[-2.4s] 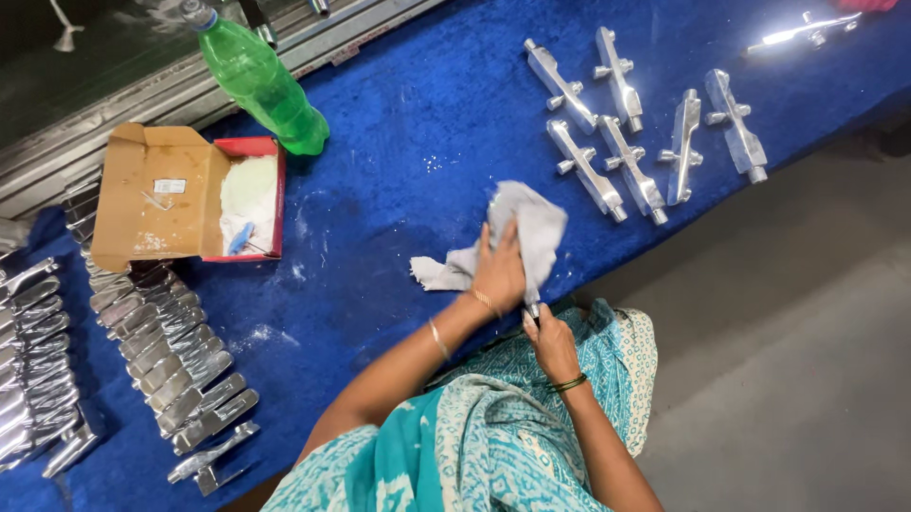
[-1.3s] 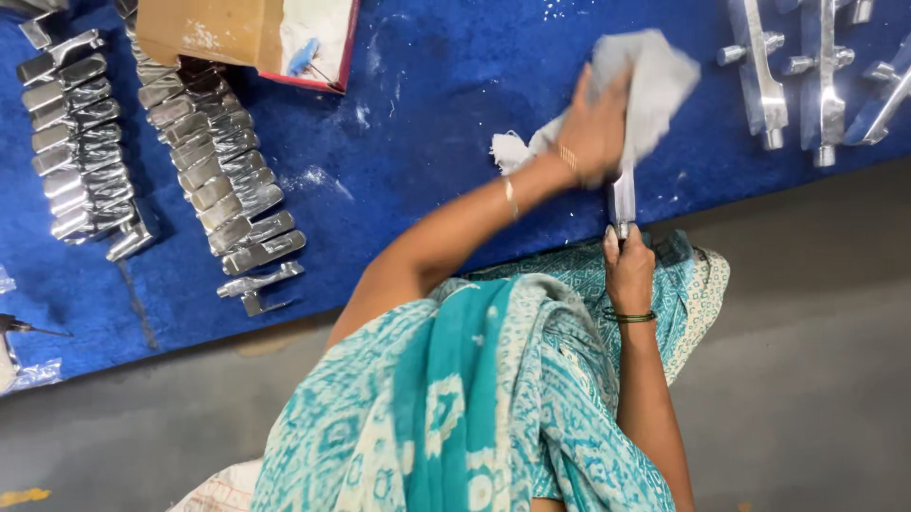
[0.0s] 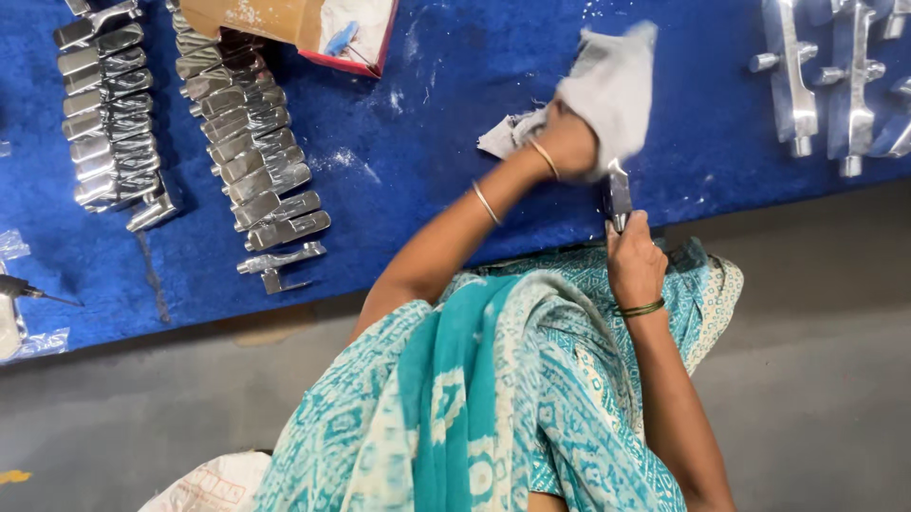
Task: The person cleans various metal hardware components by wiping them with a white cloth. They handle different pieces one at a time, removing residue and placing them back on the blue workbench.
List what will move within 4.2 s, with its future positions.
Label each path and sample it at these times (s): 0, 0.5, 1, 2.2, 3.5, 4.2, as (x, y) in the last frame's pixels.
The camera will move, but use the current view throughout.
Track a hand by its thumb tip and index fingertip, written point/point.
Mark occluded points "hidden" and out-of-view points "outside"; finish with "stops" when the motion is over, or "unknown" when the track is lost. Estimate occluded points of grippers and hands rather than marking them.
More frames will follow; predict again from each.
white cloth: (608, 97) (611, 77) (627, 91) (559, 89) (644, 174) (641, 197)
long chrome faucet body: (615, 171) (612, 155) (612, 161) (656, 136) (707, 103) (707, 111)
left hand: (599, 129)/(605, 87) (621, 110)/(628, 72) (630, 118)/(638, 80) (582, 106)/(592, 73) (672, 183)/(690, 144) (684, 204)/(695, 168)
right hand: (609, 222)/(631, 226) (612, 222)/(632, 229) (610, 224)/(631, 230) (663, 213)/(644, 231) (654, 244)/(647, 249) (660, 247)/(656, 250)

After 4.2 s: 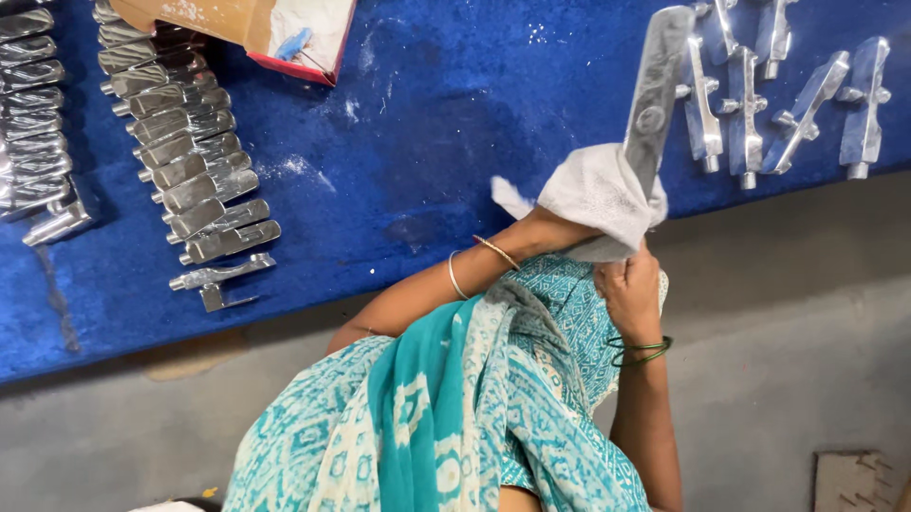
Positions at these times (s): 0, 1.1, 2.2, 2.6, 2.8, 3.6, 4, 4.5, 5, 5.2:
white cloth: (598, 196) (601, 211) (601, 163) (588, 140) (598, 176) (581, 161) (574, 168) (493, 196) (484, 156) (484, 176)
long chrome faucet body: (649, 125) (648, 154) (616, 222) (595, 228) (600, 242) (599, 239) (610, 248) (528, 260) (521, 242) (520, 224)
left hand: (635, 203)/(642, 172) (637, 216)/(640, 191) (611, 206)/(612, 196) (623, 151)/(622, 145) (632, 199)/(630, 176) (622, 192)/(622, 171) (596, 186)/(605, 182) (514, 218)/(522, 218) (510, 160)/(519, 157) (511, 177)/(516, 176)
right hand: (612, 243)/(605, 246) (589, 261)/(590, 282) (607, 241)/(601, 230) (581, 250)/(579, 248) (597, 247)/(589, 247) (590, 262)/(584, 265) (605, 258)/(595, 263) (546, 292)/(541, 294) (514, 263)/(502, 254) (508, 253)/(508, 243)

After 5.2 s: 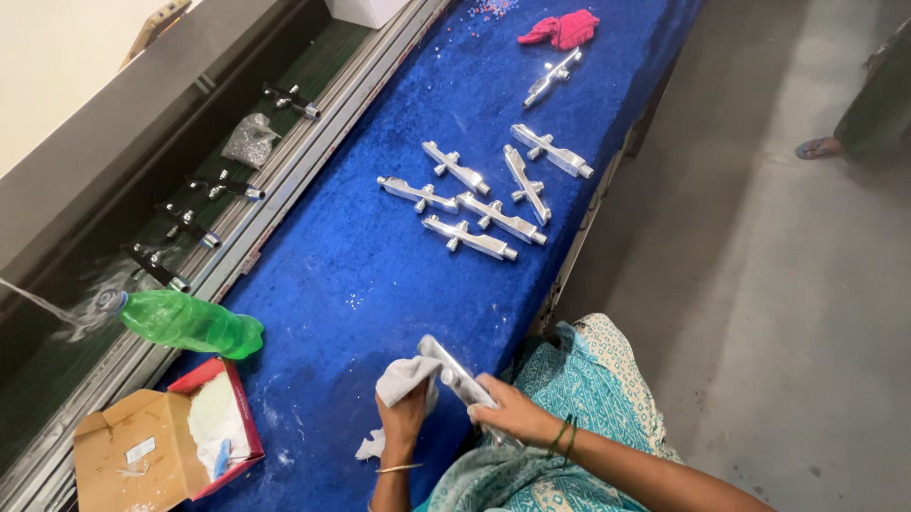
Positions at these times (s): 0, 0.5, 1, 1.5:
white cloth: (403, 384) (409, 354) (404, 325) (406, 320)
long chrome faucet body: (460, 381) (462, 359) (456, 355) (456, 354)
left hand: (419, 366)/(422, 361) (445, 345)/(430, 342) (441, 336)/(418, 312) (437, 333)/(421, 305)
right hand: (469, 409)/(469, 399) (483, 379)/(474, 344) (479, 385)/(497, 365) (477, 383)/(494, 370)

